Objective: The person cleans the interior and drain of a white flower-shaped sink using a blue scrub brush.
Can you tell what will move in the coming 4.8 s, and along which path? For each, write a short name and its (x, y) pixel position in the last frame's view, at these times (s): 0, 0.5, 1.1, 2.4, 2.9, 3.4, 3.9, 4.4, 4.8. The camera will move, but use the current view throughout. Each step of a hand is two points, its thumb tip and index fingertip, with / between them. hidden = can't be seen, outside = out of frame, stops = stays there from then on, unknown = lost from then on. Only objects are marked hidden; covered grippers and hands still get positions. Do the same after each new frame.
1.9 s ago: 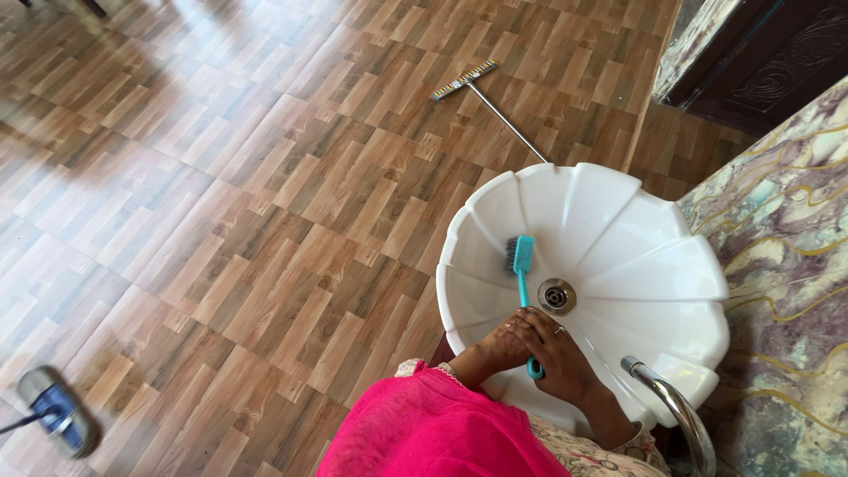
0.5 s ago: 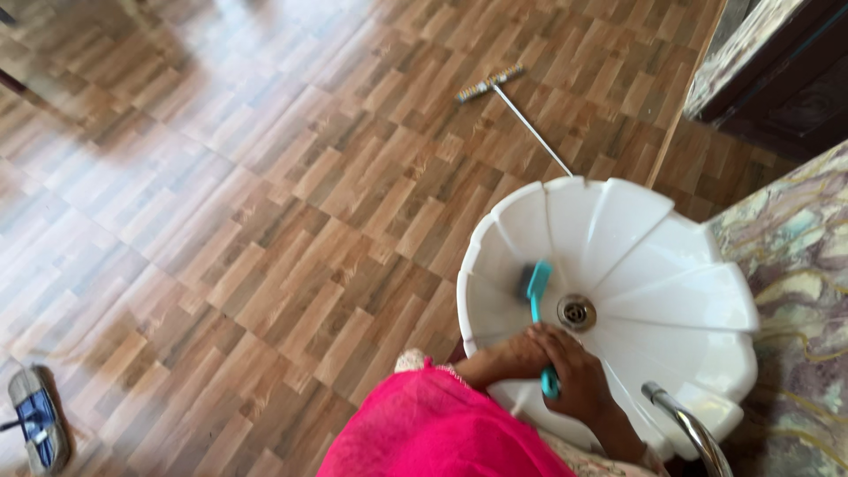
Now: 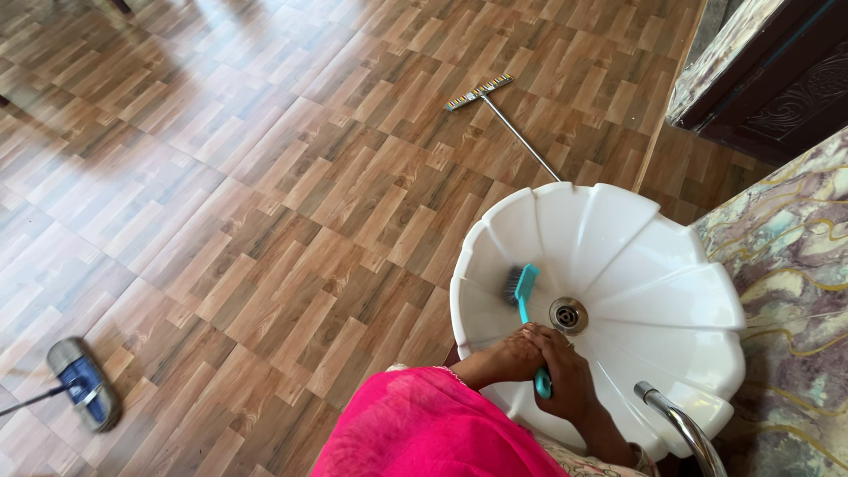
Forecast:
turquoise scrub brush: (525, 315) (525, 334) (543, 389) (548, 323) (512, 303) (546, 292) (533, 313) (542, 304) (539, 298)
left hand: (543, 365)/(550, 356) (556, 385)/(551, 376) (565, 416)/(568, 417) (566, 361)/(569, 356) (521, 345)/(526, 332) (530, 316)/(536, 304) (504, 331)/(513, 314) (512, 315)/(524, 296) (507, 310)/(519, 290)
right hand: (541, 375)/(528, 331) (551, 384)/(535, 340) (566, 442)/(538, 387) (518, 369)/(525, 330) (502, 358)/(505, 315) (500, 326)/(512, 296) (482, 329)/(498, 299) (485, 300)/(508, 296) (483, 303)/(503, 288)

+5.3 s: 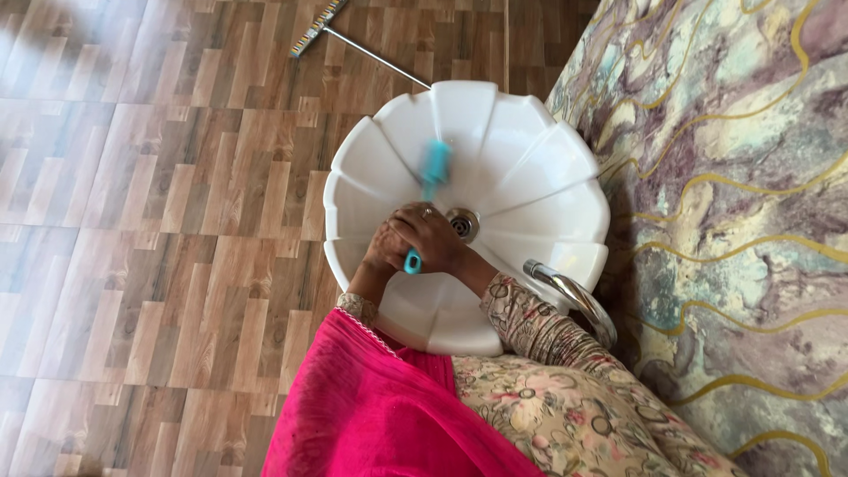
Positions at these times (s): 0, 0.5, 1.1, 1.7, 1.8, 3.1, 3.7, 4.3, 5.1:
turquoise scrub brush: (427, 201) (418, 192) (423, 187) (429, 189) (428, 190) (467, 200) (464, 195) (459, 200) (444, 204)
left hand: (422, 239)/(428, 214) (420, 242)/(425, 211) (411, 229)/(409, 195) (414, 227)/(415, 216) (417, 228)/(417, 221) (410, 215)/(407, 213) (401, 225)/(403, 218) (401, 230)/(404, 222) (403, 233)/(408, 224)
right hand: (387, 258)/(389, 223) (392, 265)/(391, 216) (400, 251)/(398, 207) (405, 240)/(400, 207) (407, 240)/(400, 208) (464, 191)/(474, 154) (449, 201)/(447, 166) (451, 194)/(466, 158) (437, 200)/(444, 164)

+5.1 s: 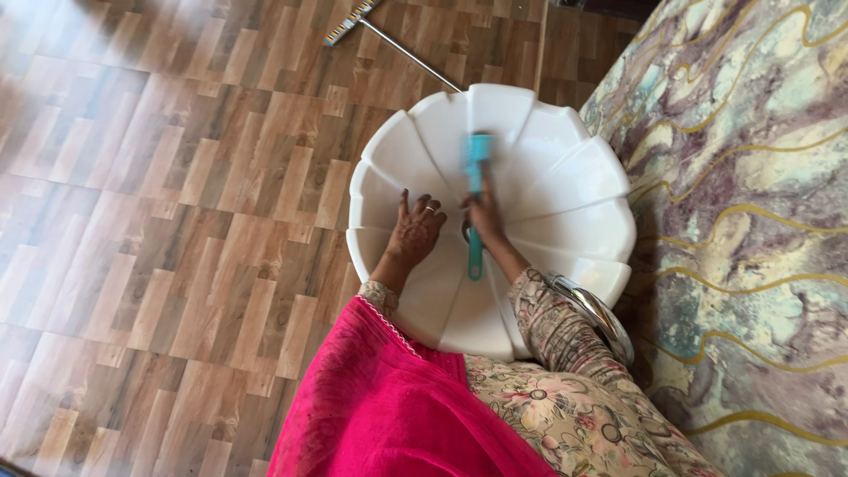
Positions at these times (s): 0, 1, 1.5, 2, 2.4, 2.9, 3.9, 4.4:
turquoise scrub brush: (477, 203) (476, 207) (468, 213) (475, 266) (464, 232) (481, 273) (498, 271) (482, 267)
left hand: (434, 227)/(440, 218) (462, 248)/(461, 221) (475, 263)/(482, 256) (506, 292)/(502, 283) (499, 277)/(491, 275) (508, 316)/(509, 300) (523, 307)/(525, 286) (521, 300)/(530, 285)
right hand: (471, 198)/(481, 164) (470, 200)/(468, 171) (463, 207)/(458, 180) (460, 251)/(459, 259) (522, 253)/(511, 237) (456, 323)/(448, 290) (491, 334)/(480, 275) (495, 325)/(487, 268)

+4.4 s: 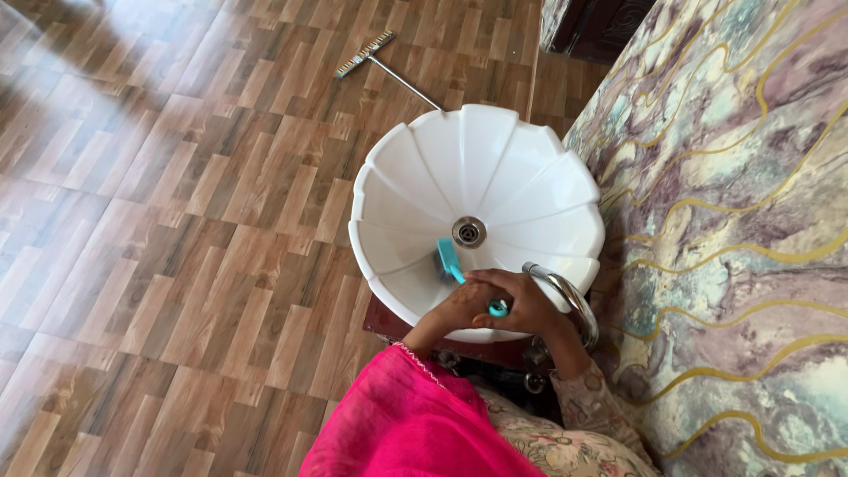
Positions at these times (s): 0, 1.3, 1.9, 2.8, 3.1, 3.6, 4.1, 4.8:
turquoise scrub brush: (464, 278) (455, 268) (460, 271) (430, 261) (439, 281) (447, 250) (428, 226) (422, 224)
left hand: (502, 311)/(511, 297) (464, 308)/(471, 289) (485, 306)/(488, 286) (466, 306)/(467, 298) (460, 325)/(470, 309) (459, 300)/(472, 281) (432, 284)/(446, 270) (418, 276)/(437, 242)
right hand: (474, 329)/(467, 277) (437, 300)/(444, 265) (453, 305)/(455, 265) (448, 300)/(449, 265) (436, 315)/(445, 277) (430, 291)/(444, 255) (418, 271)/(430, 236) (400, 283)/(414, 226)

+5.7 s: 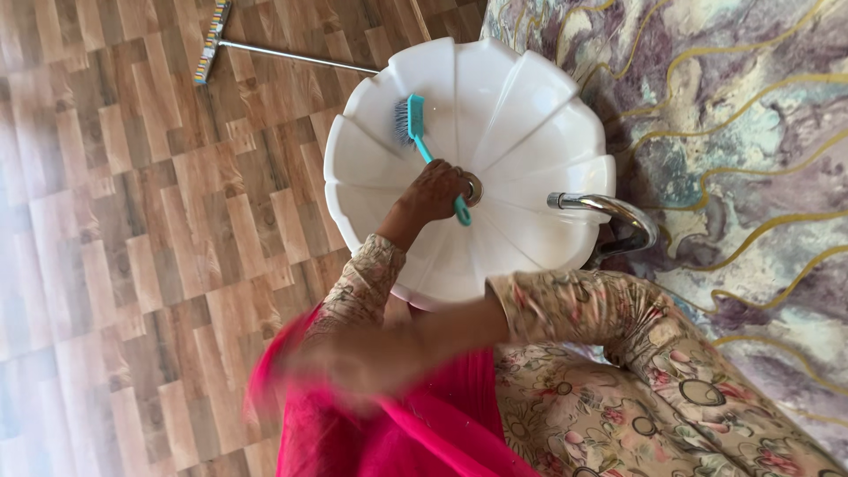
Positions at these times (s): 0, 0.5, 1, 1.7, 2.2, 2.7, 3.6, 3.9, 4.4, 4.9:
turquoise scrub brush: (428, 159) (419, 166) (438, 225) (424, 235) (427, 246) (409, 213) (416, 131) (407, 115) (406, 117) (391, 109)
left hand: (463, 197)/(461, 194) (435, 193)/(434, 171) (435, 255)/(439, 235) (435, 265)/(445, 248) (438, 283)/(451, 263) (419, 251)/(431, 226) (422, 179)/(434, 170) (415, 160)/(432, 146) (384, 159)/(404, 154) (380, 156)/(397, 160)
right hand: (345, 410)/(284, 404) (428, 235)/(418, 191) (428, 287)/(416, 231) (424, 311)/(403, 248) (436, 321)/(411, 251) (418, 285)/(391, 219) (386, 182)/(392, 117) (370, 169)/(387, 108) (358, 165)/(379, 103) (325, 103)/(374, 53)

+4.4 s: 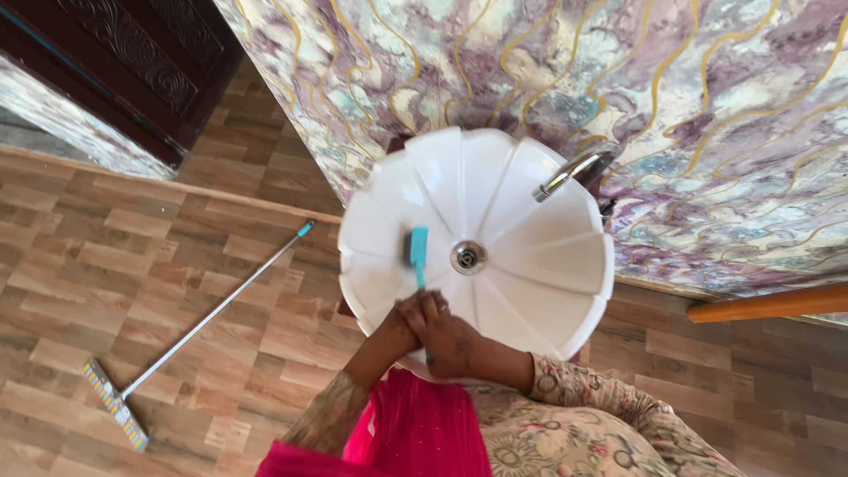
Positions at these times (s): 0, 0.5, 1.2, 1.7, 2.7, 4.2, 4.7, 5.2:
turquoise scrub brush: (421, 285) (410, 293) (419, 270) (426, 266) (442, 265) (412, 228) (418, 234) (438, 245)
left hand: (428, 328)/(443, 309) (419, 329)/(432, 318) (411, 307)/(425, 299) (421, 297)/(433, 286) (447, 309)/(457, 295) (411, 271)/(422, 259) (421, 276)/(433, 265) (446, 289)/(458, 277)
right hand: (435, 355)/(406, 298) (390, 344)/(383, 273) (373, 296)/(377, 247) (386, 296)/(379, 251) (420, 316)/(402, 265) (380, 289)/(370, 233) (382, 290)/(373, 239) (408, 303)/(395, 254)

